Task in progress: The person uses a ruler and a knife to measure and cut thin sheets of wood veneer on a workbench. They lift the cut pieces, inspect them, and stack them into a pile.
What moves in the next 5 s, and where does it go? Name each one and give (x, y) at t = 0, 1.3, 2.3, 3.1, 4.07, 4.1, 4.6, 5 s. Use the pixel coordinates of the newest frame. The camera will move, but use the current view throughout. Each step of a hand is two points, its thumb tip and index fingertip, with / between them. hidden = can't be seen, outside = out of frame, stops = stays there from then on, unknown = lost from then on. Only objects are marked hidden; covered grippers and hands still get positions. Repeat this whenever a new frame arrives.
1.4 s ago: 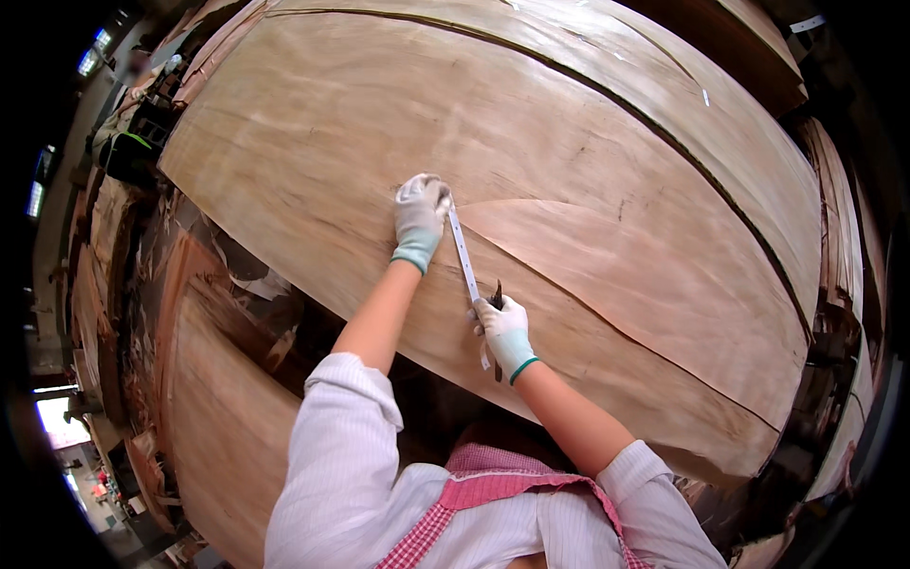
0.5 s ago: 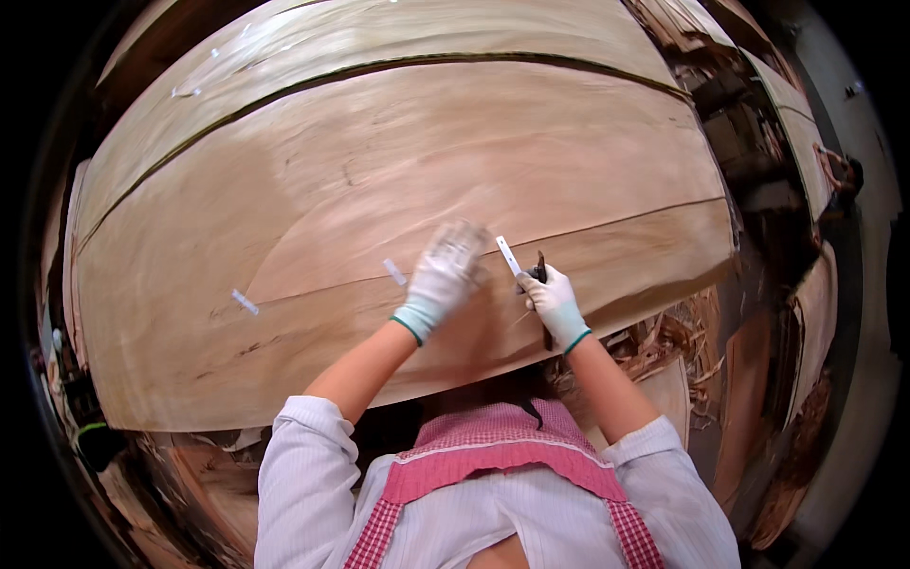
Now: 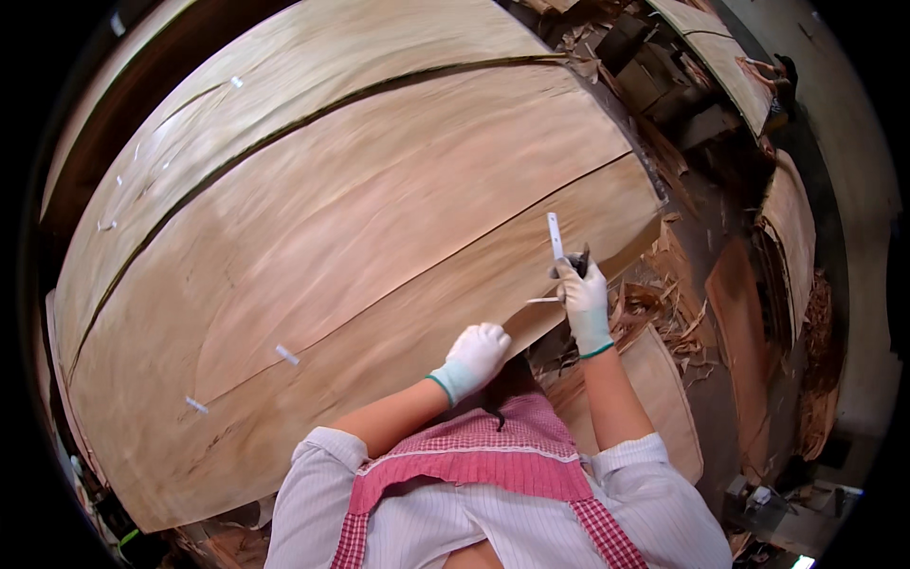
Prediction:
small black knife: (583, 266) (640, 166) (615, 168) (390, 222) (495, 132) (494, 133) (590, 118) (614, 138)
white paper tape strip: (556, 239) (633, 171) (601, 176) (348, 218) (476, 137) (476, 137) hidden hidden
left hand: (497, 349)/(494, 342) (613, 188)/(611, 169) (601, 166)/(599, 166) (315, 196)/(309, 195) (455, 151)/(449, 135) (465, 151)/(460, 133) (477, 146)/(477, 133) (468, 149)/(470, 133)
right hand: (559, 260)/(561, 263) (637, 168)/(644, 172) (606, 169)/(601, 147) (369, 224)/(376, 230) (477, 141)/(483, 145) (479, 140)/(485, 145) (571, 109)/(576, 109) (608, 140)/(614, 143)

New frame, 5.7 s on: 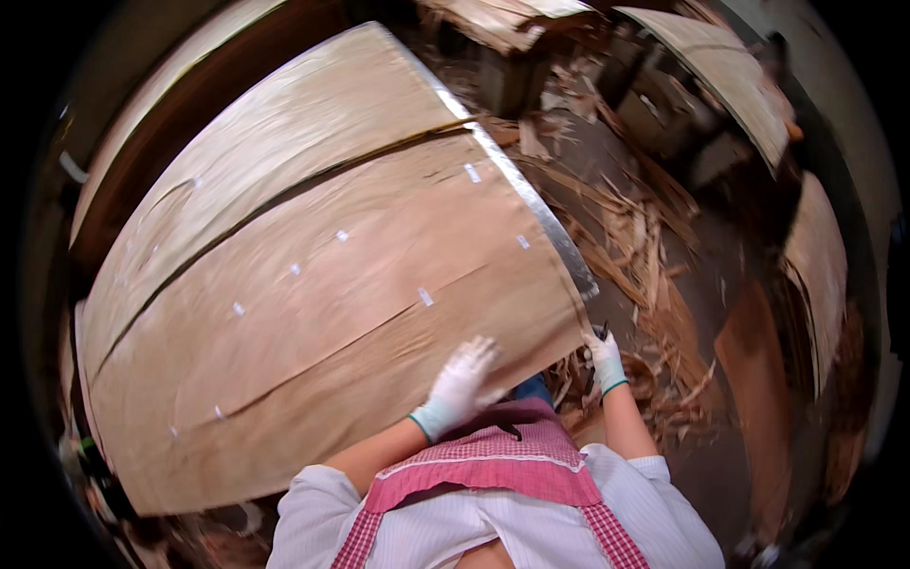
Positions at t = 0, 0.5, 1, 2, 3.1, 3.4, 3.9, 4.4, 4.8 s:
small black knife: (601, 336) (630, 324) (524, 248) (598, 193) (618, 33) (602, 21) (597, 27) (600, 28) outside
large patched veneer sheet: (348, 313) (312, 355) (341, 296) (408, 283) (527, 269) (527, 269) hidden hidden hidden
bundle of long veneer sheets: (505, 17) (505, 17) (505, 17) (505, 17) (505, 17) (505, 17) (505, 17) (510, 3) (516, 1)
left hand: (497, 385)/(493, 344) (495, 363)/(493, 341) (374, 231)/(375, 201) (429, 388)/(396, 410) (569, 260)/(563, 263) (579, 162)/(577, 172) (574, 26)/(562, 11) (562, 11)/(558, 4) (570, 6)/outside
right hand: (585, 334)/(589, 334) (617, 274)/(599, 288) (508, 228)/(512, 241) (601, 197)/(593, 192) (605, 35)/(607, 41) (599, 14)/(599, 17) (592, 17)/(593, 20) (595, 16)/(597, 19) outside

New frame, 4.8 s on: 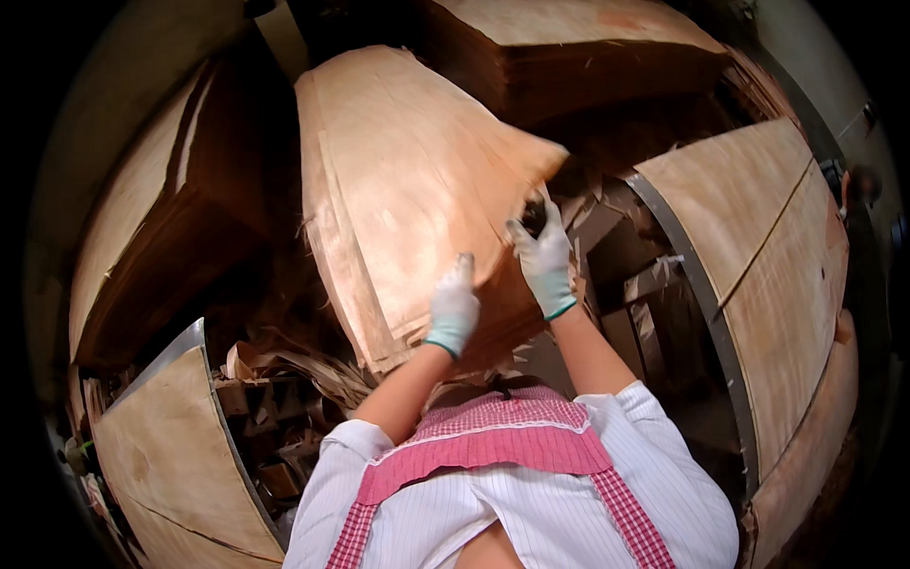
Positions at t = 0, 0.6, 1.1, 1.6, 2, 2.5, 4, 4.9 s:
small black knife: (533, 216) (562, 308) (526, 306) (478, 303) (488, 369) (564, 281) (542, 277) (556, 314)
bundle of long veneer sheets: (412, 199) (420, 177) (415, 186) (406, 176) (420, 195) (417, 201) (412, 199) (313, 168)
left hand: (473, 287)/(465, 256) (410, 227)/(421, 207) (406, 224)/(400, 225) (387, 203)/(393, 187) (466, 327)/(464, 298) (488, 314)/(479, 278) (500, 313)/(479, 270) (201, 174)/(208, 173)
right hand: (523, 220)/(535, 208) (548, 293)/(547, 302) (545, 276)/(548, 273) (492, 299)/(490, 294) (496, 370)/(497, 360) (546, 278)/(549, 282) (525, 275)/(528, 272) (540, 313)/(540, 322)

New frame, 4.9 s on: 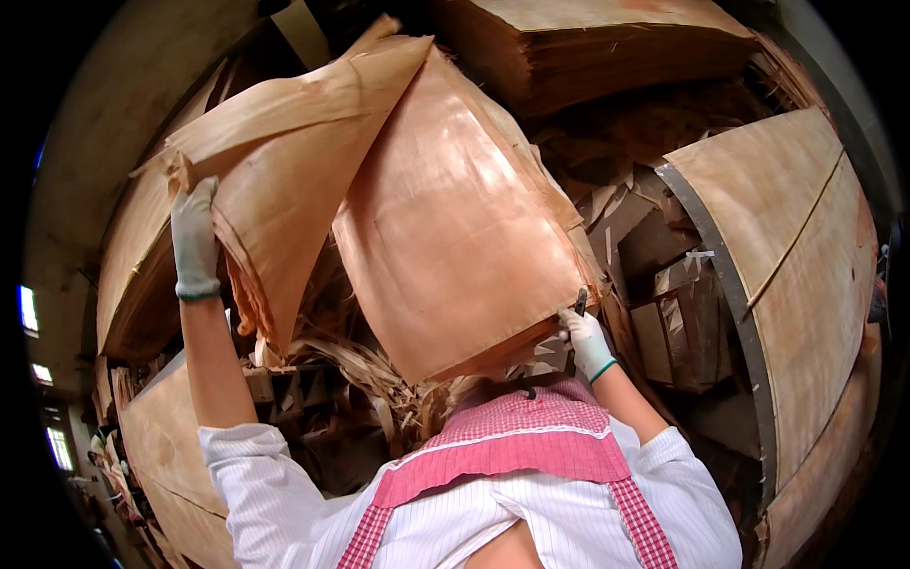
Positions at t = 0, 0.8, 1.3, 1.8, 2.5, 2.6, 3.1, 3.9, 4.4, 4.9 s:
small black knife: (579, 310) (494, 272) (578, 300) (603, 292) (495, 295) (437, 308) (563, 281) (534, 243) (509, 242) (480, 254)
bundle of long veneer sheets: (334, 164) (457, 211) (392, 202) (390, 190) (415, 180) (417, 174) (440, 202) (425, 218) (427, 220) (443, 210)
left hand: (213, 182)/(221, 179) (491, 319)/(477, 274) (308, 231)/(314, 243) (317, 251)/(325, 254) (397, 321)/(409, 313) (398, 319)/(413, 310) (401, 319)/(415, 311) (456, 308)/(433, 300) (456, 309)/(449, 305) (484, 316)/(457, 291)
right hand: (562, 308)/(562, 317) (485, 275)/(493, 275) (572, 301)/(572, 297) (593, 294)/(600, 291) (500, 299)/(503, 290) (445, 314)/(449, 301) (559, 266)/(552, 265) (518, 255)/(523, 259) (503, 243)/(502, 245) (467, 260)/(465, 263)

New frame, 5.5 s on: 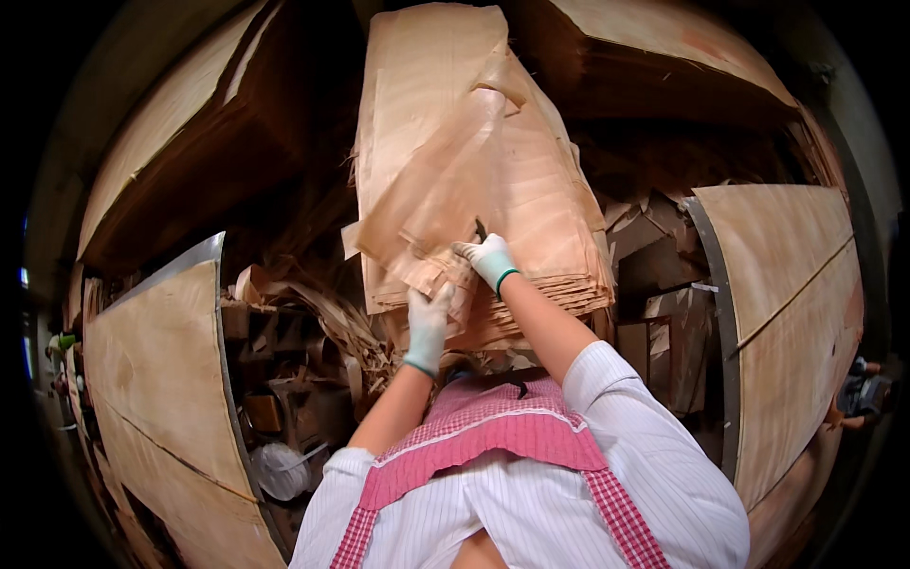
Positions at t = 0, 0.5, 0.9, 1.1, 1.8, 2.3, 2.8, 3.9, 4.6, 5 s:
small black knife: (481, 233) (487, 252) (608, 331) (584, 333) (600, 298) (594, 229) (605, 315) (498, 287) (563, 255) (590, 242)
bundle of long veneer sheets: (448, 178) (453, 191) (472, 191) (472, 190) (453, 200) (461, 185) (461, 193) (482, 193) (468, 189) (473, 186)
left hand: (449, 287)/(430, 279) (451, 280)/(433, 260) (423, 273)/(415, 248) (425, 273)/(418, 247) (397, 254)/(393, 233) (384, 238)/(377, 225) (387, 242)/(381, 227) (389, 245)/(384, 232) stops
right hand: (450, 246)/(477, 242) (488, 235)/(489, 243) (603, 300)/(598, 305) (591, 296)/(590, 296) (582, 286)/(594, 280) (576, 201)/(579, 209) (593, 301)/(591, 311) (501, 289)/(506, 275) (583, 277)/(590, 268) (576, 248)/(575, 242)

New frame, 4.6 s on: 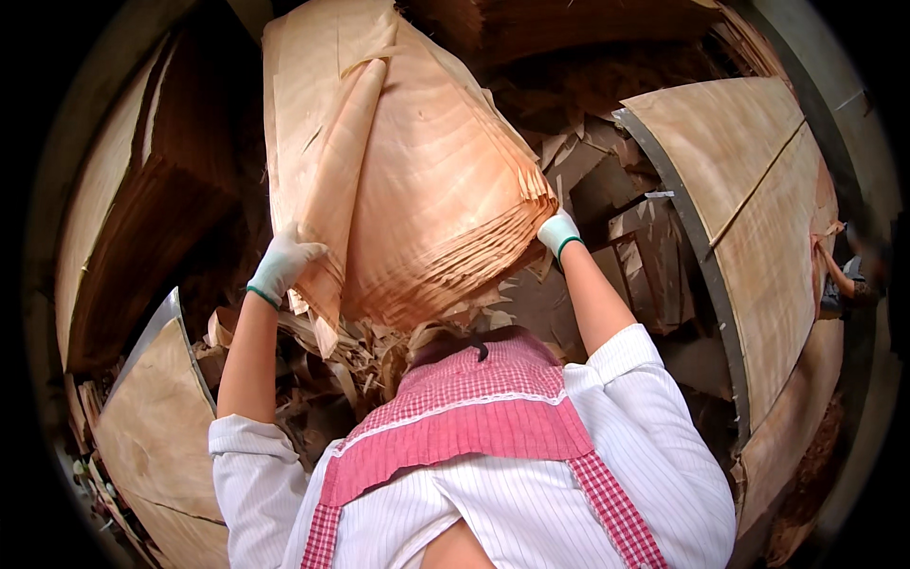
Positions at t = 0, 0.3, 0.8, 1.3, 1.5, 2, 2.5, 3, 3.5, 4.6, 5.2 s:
small black knife: (495, 199) (520, 179) (491, 181) (465, 184) (463, 179) (476, 181) (469, 191) (552, 288) (567, 326) (517, 278) hidden
bundle of long veneer sheets: (384, 164) (383, 159) (377, 162) (364, 145) (355, 134) (367, 132) (373, 135) (425, 188) (438, 203) (426, 193) (460, 212)
left hand: (324, 247)/(317, 236) (323, 245)/(315, 232) (338, 252)/(323, 236) (332, 243)/(319, 233) (362, 251)/(347, 241) (384, 237)/(366, 230) (379, 215)/(358, 197) (389, 237)/(364, 201) (389, 234)/(364, 199) (412, 229)/(385, 191) (401, 230)/(378, 193)
right hand: (529, 216)/(535, 205) (507, 189)/(504, 183) (485, 188)/(479, 192) (448, 202)/(467, 186) (444, 196)/(462, 184) (451, 196)/(459, 196) (443, 200)/(444, 201) (551, 282)/(550, 280) (578, 295)/(572, 293) (489, 291)/(500, 280) (561, 333)/(549, 333)

